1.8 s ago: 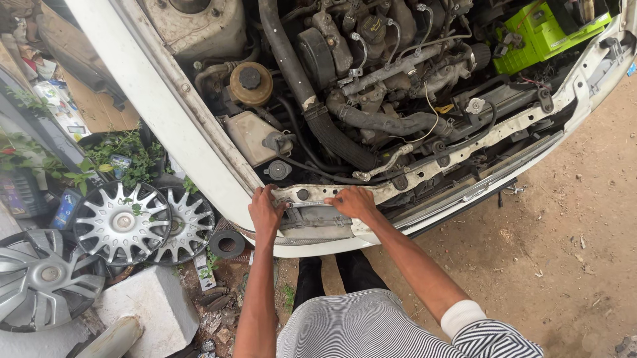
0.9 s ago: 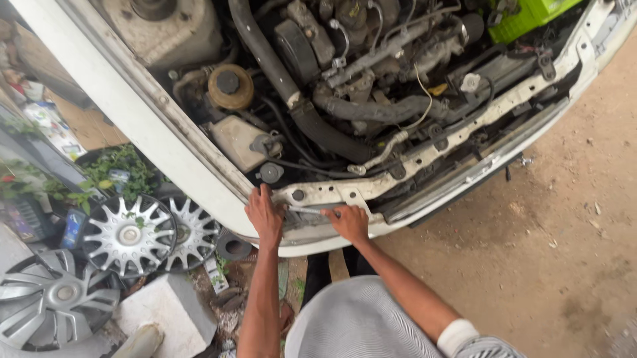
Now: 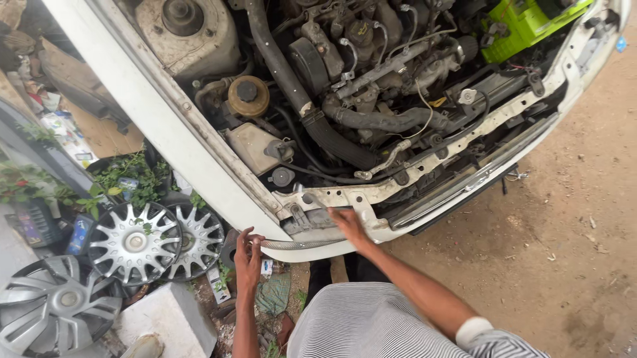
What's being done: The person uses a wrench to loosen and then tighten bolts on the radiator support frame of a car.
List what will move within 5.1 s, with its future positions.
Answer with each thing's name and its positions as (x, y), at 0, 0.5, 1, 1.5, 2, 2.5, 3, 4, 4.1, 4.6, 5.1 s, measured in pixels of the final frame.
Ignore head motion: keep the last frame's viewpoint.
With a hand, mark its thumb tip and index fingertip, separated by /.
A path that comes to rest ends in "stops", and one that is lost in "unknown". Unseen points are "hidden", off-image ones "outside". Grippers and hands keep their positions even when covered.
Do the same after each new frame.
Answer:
silver metal wrench: (320, 204) (429, 292) (448, 337) (512, 339) (539, 314) (552, 216) (541, 146) (447, 161) stops
left hand: (257, 239)/(253, 228) (298, 247)/(292, 224) (310, 242)/(308, 213) (345, 259)/(326, 239) (410, 275)/(404, 270) (452, 198)/(444, 193) (461, 192)/(448, 185) (434, 175)/(425, 168) (433, 170)/(424, 167) (432, 163)/(428, 174) (430, 155)/(427, 167)
right hand: (330, 210)/(336, 227) (435, 306)/(430, 320) (450, 357)/outside (523, 351)/outside (544, 316)/(535, 336) (568, 229)/(563, 248) (564, 150)/(564, 162) (465, 158)/(475, 164) (463, 157)/(474, 163) (461, 153)/(465, 155) (465, 154)/(469, 161)

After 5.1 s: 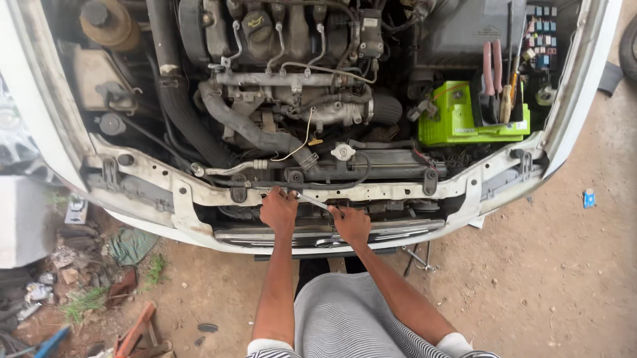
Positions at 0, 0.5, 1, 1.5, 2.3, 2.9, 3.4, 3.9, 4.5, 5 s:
silver metal wrench: (314, 202) (310, 206) (315, 203) (408, 214) (453, 194) (451, 193) (455, 193) (460, 194) (440, 206) (390, 240)
left hand: (294, 190)/(283, 200) (294, 194)/(281, 204) (284, 195)/(275, 195) (320, 213)/(318, 209) (426, 193)/(416, 191) (434, 190)/(423, 192) (432, 190)/(425, 194) (436, 187)/(423, 188) (429, 192)/(431, 191) (376, 216)/(385, 219)
right hand: (328, 208)/(338, 218) (325, 212)/(335, 221) (329, 210)/(342, 224) (421, 228)/(421, 236) (467, 200)/(472, 215) (463, 195)/(468, 199) (467, 197)/(474, 207) (470, 198)/(480, 212) (470, 176)/(474, 175) (496, 99)/(529, 68)

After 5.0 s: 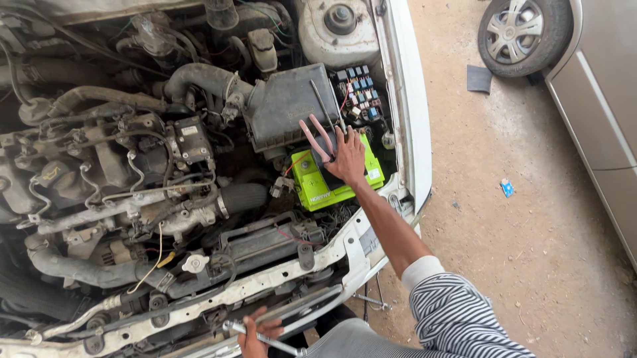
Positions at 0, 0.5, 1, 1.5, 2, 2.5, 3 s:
silver metal wrench: (265, 338) (257, 339) (265, 340) (285, 302) (308, 214) (346, 141) (343, 147)
bunch of pink pliers, screwdrivers and black pad: (331, 147) (340, 137) (336, 143) (329, 147) (339, 151) stops
left hand: (245, 316)/(265, 310) (249, 315)/(266, 314) (249, 316)/(266, 315) (265, 278)/(285, 277) (298, 193)/(312, 188) (280, 272)/(285, 267) (242, 347)/(248, 337)
right hand: (326, 160)/(339, 127) (340, 138)/(353, 122) (336, 141)/(346, 120) (330, 157)/(337, 136) (327, 230)/(324, 221) (349, 160)/(354, 157) (363, 166)/(372, 155)

